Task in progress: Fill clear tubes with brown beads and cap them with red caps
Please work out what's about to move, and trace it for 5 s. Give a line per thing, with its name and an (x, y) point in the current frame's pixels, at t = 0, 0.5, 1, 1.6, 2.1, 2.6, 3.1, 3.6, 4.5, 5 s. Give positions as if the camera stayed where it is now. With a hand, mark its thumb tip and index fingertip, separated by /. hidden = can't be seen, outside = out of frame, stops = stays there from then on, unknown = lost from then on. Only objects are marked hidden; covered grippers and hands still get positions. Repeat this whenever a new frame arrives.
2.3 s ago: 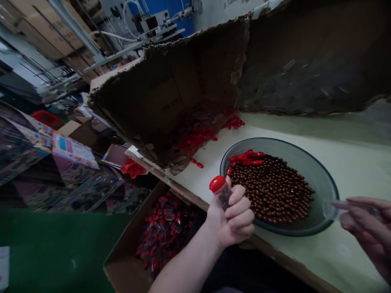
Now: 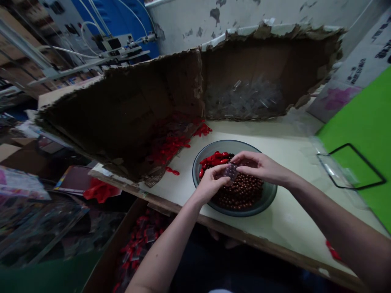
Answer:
clear plastic tube: (231, 171) (233, 176) (230, 169) (231, 164) (233, 161) (211, 161) (222, 167) (223, 168) (229, 174) (229, 178)
red cap: hidden hidden hidden hidden hidden hidden (242, 164) (243, 162) (233, 163) (235, 168)
left hand: (233, 180)/(234, 166) (235, 185)/(238, 170) (231, 179)/(231, 164) (235, 174)/(233, 158) (236, 171)/(234, 155) (215, 165)/(214, 158) (222, 168)/(221, 165) (220, 167)/(226, 162) (235, 175)/(237, 176) (234, 179)/(237, 182)
right hand: (238, 168)/(232, 164) (240, 177)/(239, 172) (242, 177)/(239, 175) (231, 161)/(230, 162) (222, 163)/(224, 165) unknown

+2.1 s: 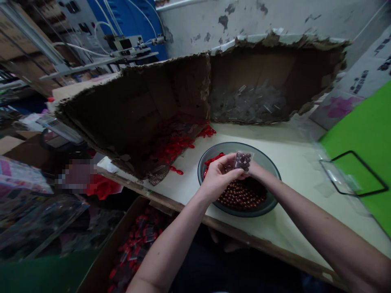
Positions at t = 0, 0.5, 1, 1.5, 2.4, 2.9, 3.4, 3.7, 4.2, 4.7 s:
clear plastic tube: (243, 161) (220, 160) (230, 167) (231, 168) (237, 174) (236, 177) (235, 175) (238, 178) (238, 180) (244, 185)
red cap: hidden hidden (250, 165) (251, 162) (241, 163) (243, 168) (241, 170) (243, 174) (244, 177) (252, 184)
left hand: (246, 171)/(243, 155) (224, 164)/(222, 157) (230, 167)/(229, 165) (228, 166)/(233, 162) (243, 175)/(244, 176) (242, 179)/(244, 182) (233, 165)/(238, 170) (234, 165)/(239, 174) (236, 164)/(238, 177) (242, 166)/(238, 182)

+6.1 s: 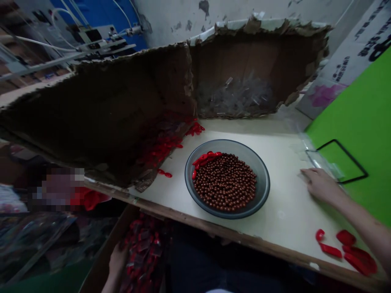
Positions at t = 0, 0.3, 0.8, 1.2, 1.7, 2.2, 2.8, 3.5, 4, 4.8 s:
clear plastic tube: hidden (291, 154) (250, 165) (217, 173) (225, 165) (221, 172) (217, 171) (214, 165) (214, 169) (227, 177)
red cap: hidden hidden hidden hidden hidden hidden hidden hidden (231, 155) (233, 170)
left hand: (131, 236)/(129, 239) (140, 200)/(134, 192) (196, 173)/(198, 163) (197, 172)/(200, 164) (223, 173)/(223, 162) (220, 175)/(223, 167) (216, 174)/(216, 165) (218, 175)/(215, 160) (214, 170)/(212, 167) (226, 176)/(227, 172)
right hand: (309, 181)/(300, 172) (283, 159)/(285, 149) (219, 170)/(216, 174) (218, 179)/(213, 174) (225, 172)/(223, 162) (225, 176)/(223, 166) (230, 177)/(231, 174) (217, 158)/(216, 157) (232, 154)/(228, 150) (233, 166)/(230, 164)

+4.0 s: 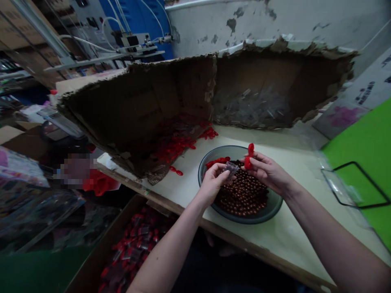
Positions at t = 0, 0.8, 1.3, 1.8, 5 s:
clear plastic tube: (231, 171) (244, 180) (241, 180) (247, 190) hidden
red cap: (249, 160) (250, 174) (248, 172) (254, 183) hidden
left hand: (232, 171)/(229, 169) (244, 179)/(244, 175) (246, 183)/(247, 177) (251, 185)/(252, 183) (192, 177)/(191, 173)
right hand: (250, 159)/(246, 156) (252, 170)/(247, 168) (250, 179)/(247, 174) (258, 165)/(247, 170) (251, 125)/(251, 124)

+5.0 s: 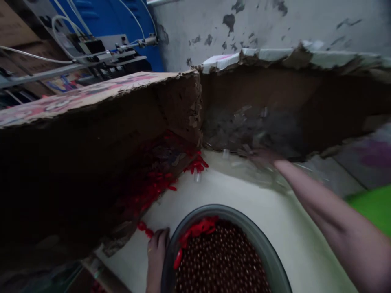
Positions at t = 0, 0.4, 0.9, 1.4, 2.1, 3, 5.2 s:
handful of clear plastic tubes: (255, 163) (283, 236) outside stops
left hand: (166, 240)/(168, 230) (168, 242)/(170, 230) (157, 244)/(158, 232) outside/(151, 273) (177, 279)/(183, 266) outside outside
right hand: (250, 157)/(250, 155) (268, 228)/(265, 213) outside outside (229, 273)/(227, 274) outside unknown

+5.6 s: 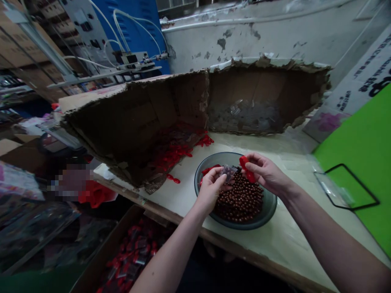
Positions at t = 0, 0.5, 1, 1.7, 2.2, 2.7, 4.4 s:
clear plastic tube: (228, 173) (233, 176) (234, 179) (239, 197) hidden hidden hidden
red cap: (247, 170) (238, 171) (241, 173) (249, 191) (247, 203) (254, 208) hidden
left hand: (229, 175)/(227, 170) (234, 180)/(235, 173) (237, 180)/(236, 175) (244, 185)/(243, 195) (241, 187)/(237, 206) (248, 191)/(244, 210) unknown
right hand: (244, 165)/(243, 160) (239, 177)/(235, 167) (239, 181)/(235, 164) (241, 156)/(218, 164) (236, 166)/(215, 168) (243, 168)/(221, 169) (283, 217)/(293, 204)

